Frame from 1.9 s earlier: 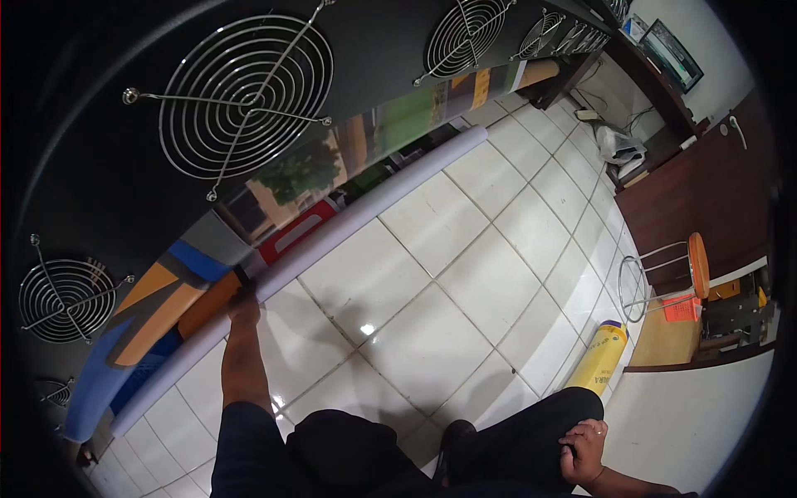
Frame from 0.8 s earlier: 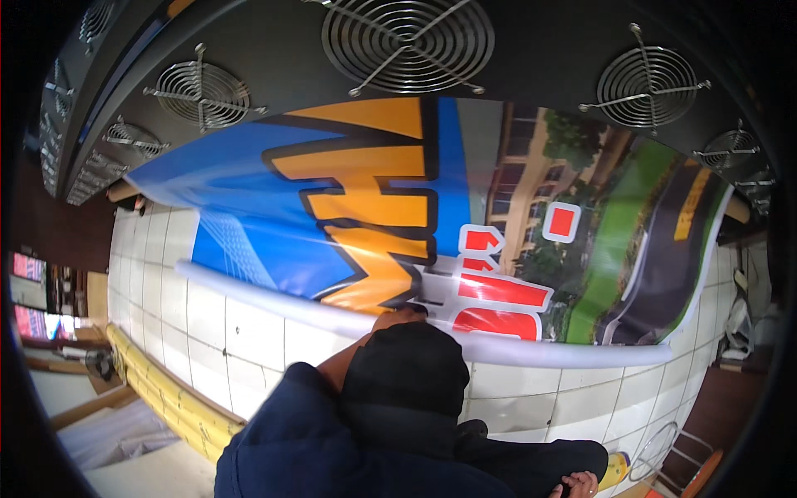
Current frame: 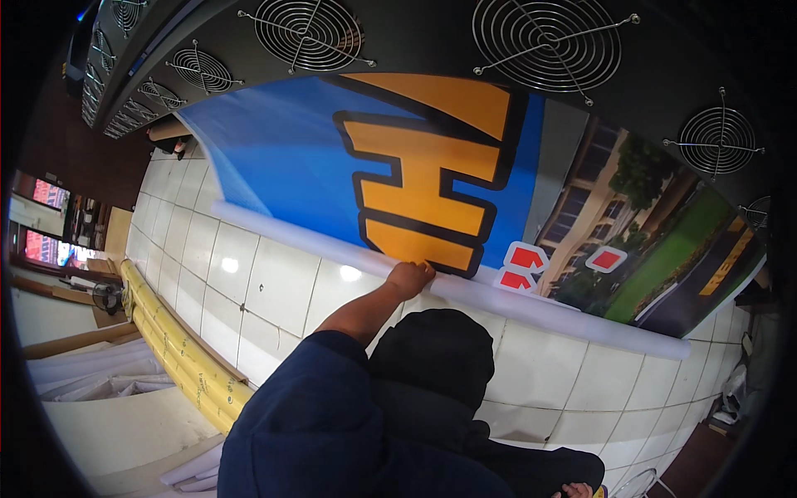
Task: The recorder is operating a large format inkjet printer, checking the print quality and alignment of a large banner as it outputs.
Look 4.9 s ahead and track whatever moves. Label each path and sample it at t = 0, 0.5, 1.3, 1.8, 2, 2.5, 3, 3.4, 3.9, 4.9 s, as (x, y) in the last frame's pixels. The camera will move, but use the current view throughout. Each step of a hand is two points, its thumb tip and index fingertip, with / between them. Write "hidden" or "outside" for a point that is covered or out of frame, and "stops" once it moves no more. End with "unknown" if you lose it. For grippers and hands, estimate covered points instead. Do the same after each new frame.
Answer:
large colorful printed banner: (492, 230) (515, 227) (520, 232) (520, 232) (520, 232) (520, 232) (520, 232) (520, 232) (520, 232) (578, 171)
left hand: (420, 286)/(427, 271) (473, 300)/(497, 282) (435, 319)/(440, 309) outside (240, 486)/(239, 465) (188, 455)/(191, 455) (158, 376)/(172, 363) (189, 437)/(201, 409) (486, 448)/(451, 408) (666, 359)/(673, 333)
right hand: (562, 492)/(569, 485) (549, 494)/(557, 487) outside outside outside outside outside outside outside (674, 356)/(679, 343)

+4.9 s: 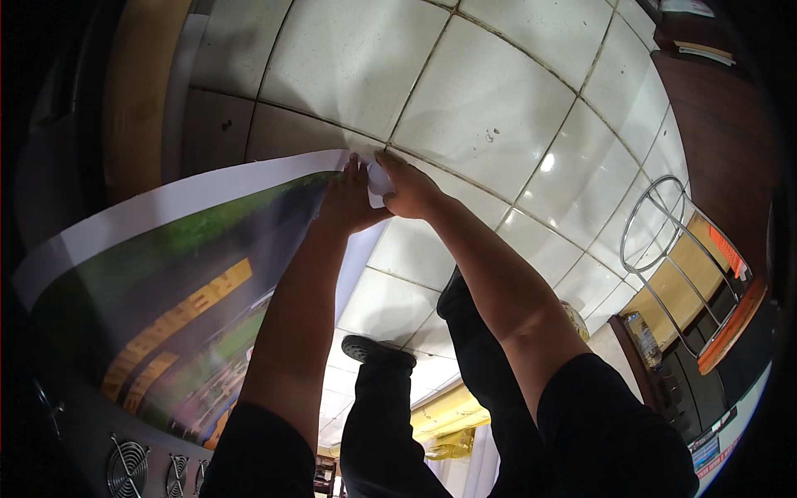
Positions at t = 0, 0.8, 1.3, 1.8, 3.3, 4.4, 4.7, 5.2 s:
large colorful printed banner: (205, 317) (209, 293) (260, 339) stops
left hand: (391, 213)/(361, 161) (386, 208)/(365, 161) (365, 461)/(357, 432) outside/(310, 486) (402, 489)/(396, 472) (417, 473)/(409, 456) (396, 470)/(390, 454) (403, 468)/(392, 453)
right hand: (392, 194)/(382, 152) (406, 195)/(408, 147) (543, 431)/(546, 418) (527, 408)/(520, 372) unknown

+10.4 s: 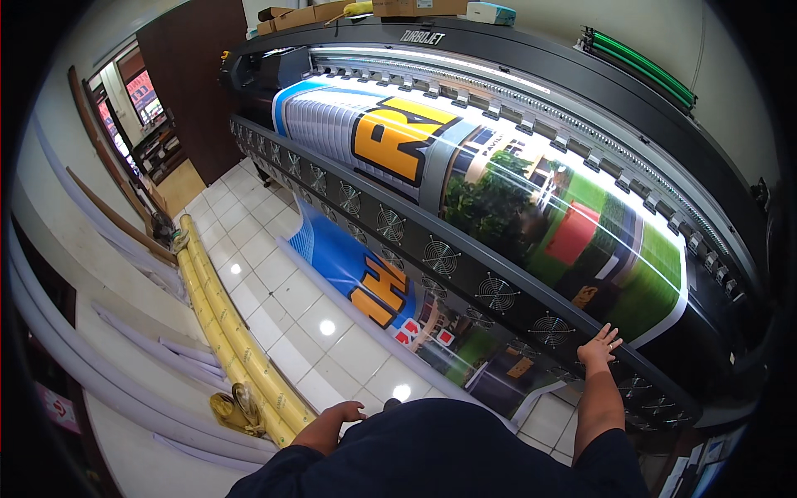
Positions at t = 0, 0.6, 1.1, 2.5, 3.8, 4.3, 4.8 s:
left hand: (368, 419)/(362, 408) (361, 420)/(360, 407) (419, 374)/(426, 363) (524, 423)/(525, 415) outside outside outside
right hand: (586, 352)/(611, 323) (580, 350)/(608, 323) (462, 454)/(466, 447) outside outside outside outside

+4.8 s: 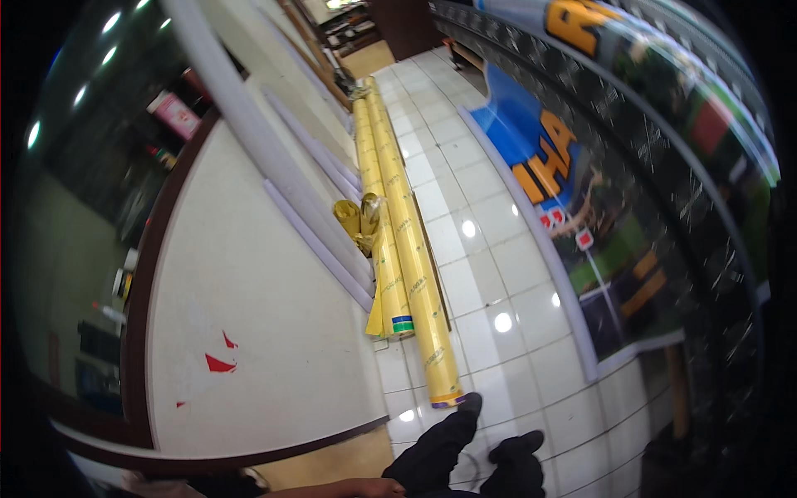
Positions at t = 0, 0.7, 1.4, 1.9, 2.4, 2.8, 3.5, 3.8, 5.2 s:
left hand: (403, 497)/outside (392, 484)/(377, 480) (382, 452)/(377, 450) (366, 441)/(362, 442) (361, 446)/(357, 447) (358, 444)/(355, 445) (431, 476)/(435, 469) (427, 478)/(428, 473) (428, 473)/(427, 469)
right hand: (504, 497)/(497, 494) outside/(470, 495) (479, 466)/(475, 456) (470, 456)/(465, 446) (462, 457)/(456, 448) (461, 451)/(454, 443) (450, 455)/(442, 451) (446, 454)/(437, 453) (441, 456)/(433, 451)

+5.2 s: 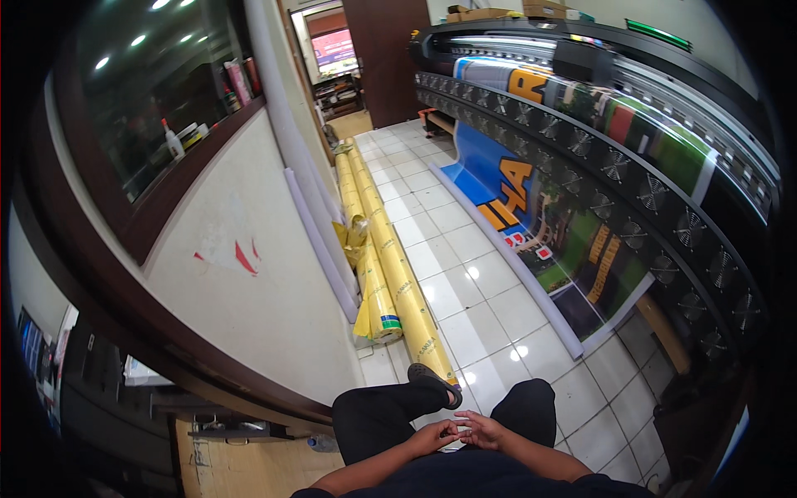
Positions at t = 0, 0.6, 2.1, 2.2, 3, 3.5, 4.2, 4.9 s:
right hand: (468, 413)/(455, 416) (462, 415)/(450, 417) (445, 441)/(442, 424) (445, 443)/(441, 425) stops

